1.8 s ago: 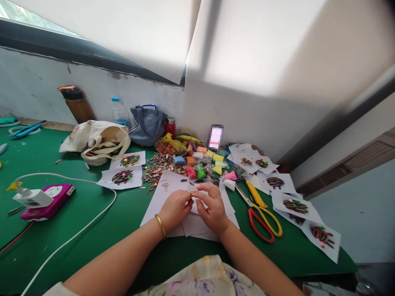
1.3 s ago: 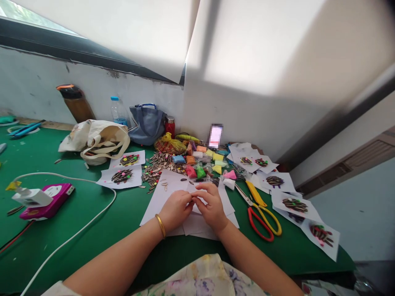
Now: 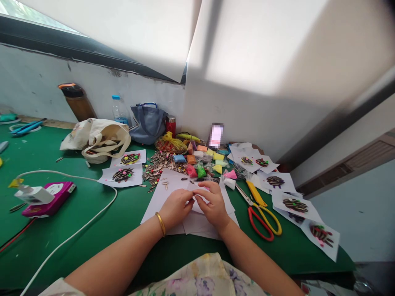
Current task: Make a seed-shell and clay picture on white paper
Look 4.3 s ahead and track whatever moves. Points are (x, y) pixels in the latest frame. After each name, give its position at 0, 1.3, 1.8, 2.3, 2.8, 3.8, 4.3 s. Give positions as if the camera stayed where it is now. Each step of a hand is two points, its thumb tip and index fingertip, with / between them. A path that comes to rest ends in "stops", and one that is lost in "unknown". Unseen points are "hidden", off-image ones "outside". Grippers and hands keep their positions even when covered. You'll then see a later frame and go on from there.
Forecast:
tiny black clay dot: (194, 195) hidden hidden hidden hidden (190, 203) (190, 203)
left hand: (192, 201)/(195, 201) (187, 197)/(190, 197) (187, 197)/(190, 197) (187, 197)/(189, 197) (187, 197)/(189, 197) (180, 192)/(181, 195) (178, 192)/(179, 193)
right hand: (198, 195)/(193, 191) (195, 196)/(192, 196) (196, 195)/(193, 196) (199, 197)/(194, 196) (199, 198)/(193, 197) (202, 198)/(195, 196) (200, 200)/(194, 201)

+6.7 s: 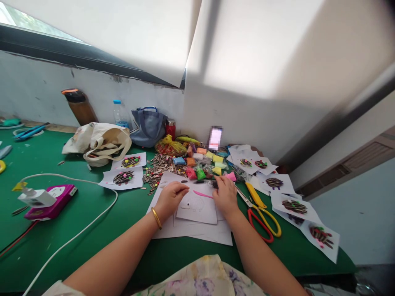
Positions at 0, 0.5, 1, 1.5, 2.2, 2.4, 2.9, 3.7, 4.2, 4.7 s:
small clear wrapper of dark clay: (215, 183) (202, 190) (199, 197) (199, 198) (208, 188) (207, 189) (201, 195) (199, 194) (198, 199) (198, 198)
left hand: (188, 191)/(189, 191) (189, 191)/(189, 191) (193, 195)/(195, 193) (195, 199)/(198, 195) (185, 184)/(185, 187) (186, 185)/(186, 188) (195, 197)/(196, 194) (194, 199)/(195, 196) (197, 204)/(194, 204) (196, 201)/(193, 201)
right hand: (217, 190)/(214, 178) (204, 191)/(199, 188) (199, 196)/(194, 194) (200, 196)/(195, 196) (210, 188)/(207, 185) (208, 190)/(205, 186) (203, 195)/(198, 192) (204, 193)/(200, 191) (201, 197)/(196, 194) (202, 196)/(198, 192)

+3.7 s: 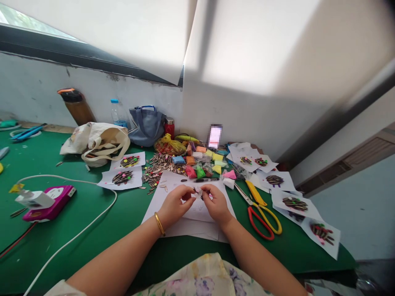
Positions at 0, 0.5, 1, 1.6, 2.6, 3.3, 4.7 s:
small clear wrapper of dark clay: (199, 192) (198, 197) (198, 197) (198, 198) (195, 197) (212, 173) hidden
left hand: (194, 198)/(195, 194) (197, 203)/(194, 202) (196, 200)/(193, 200) (194, 200)/(193, 200) (194, 197)/(191, 198) (190, 193)/(190, 184) (192, 195)/(192, 188)
right hand: (204, 192)/(200, 189) (200, 196)/(196, 193) (202, 194)/(198, 190) (203, 198)/(193, 193) (204, 199)/(194, 192) (214, 177)/(210, 169) (195, 195)/(197, 180)

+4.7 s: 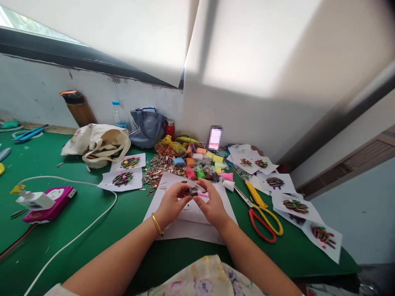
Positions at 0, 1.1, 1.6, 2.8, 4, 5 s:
pink clay packet: (227, 176) (227, 176) (227, 176) (227, 176) (227, 170) (202, 195)
black clay packet: (194, 191) (199, 196) (200, 197) (199, 198) hidden (230, 191)
small white picture paper: (194, 210) (194, 210) (194, 210) (194, 210) (202, 205) (192, 211)
left hand: (192, 197)/(192, 190) (192, 195)/(193, 194) (190, 196)/(193, 194) (191, 196)/(192, 196) (190, 216)/(194, 192) (190, 196)/(192, 192)
right hand: (195, 197)/(198, 182) (198, 199)/(195, 193) (198, 199)/(195, 194) (198, 200)/(195, 195) (225, 172)/(228, 173) (200, 197)/(199, 195)

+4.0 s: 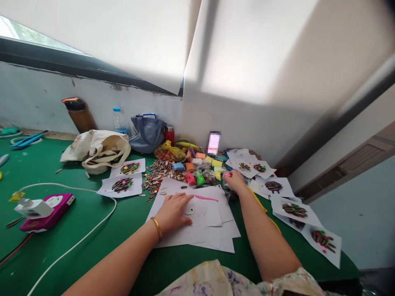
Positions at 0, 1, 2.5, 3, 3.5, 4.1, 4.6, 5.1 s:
pink clay packet: (227, 174) (203, 200) (201, 204) stops
small white picture paper: (202, 210) (194, 218) stops
left hand: (191, 222)/(194, 197) (191, 201)/(193, 197) (192, 202)/(192, 204) (192, 201)/(192, 204) (192, 203)/(191, 206) (193, 203)/(194, 204) (195, 205)/(194, 206) (193, 204)/(194, 201)
right hand: (225, 177)/(228, 177) (201, 203)/(199, 200) (198, 206)/(197, 206) (198, 207)/(197, 206) (198, 207)/(197, 206) (199, 205)/(198, 205) (197, 208)/(195, 204) (197, 206)/(196, 202)

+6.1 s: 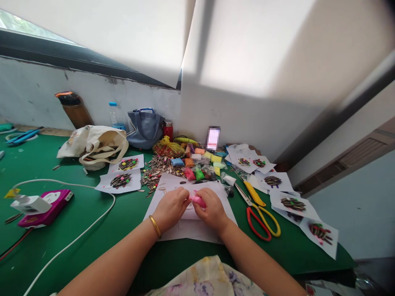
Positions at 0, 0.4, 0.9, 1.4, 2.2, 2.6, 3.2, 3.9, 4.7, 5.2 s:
right hand: (195, 202)/(193, 197) (195, 202)/(193, 197) (191, 206)/(192, 193) (190, 208)/(192, 200) (193, 208)/(189, 192) stops

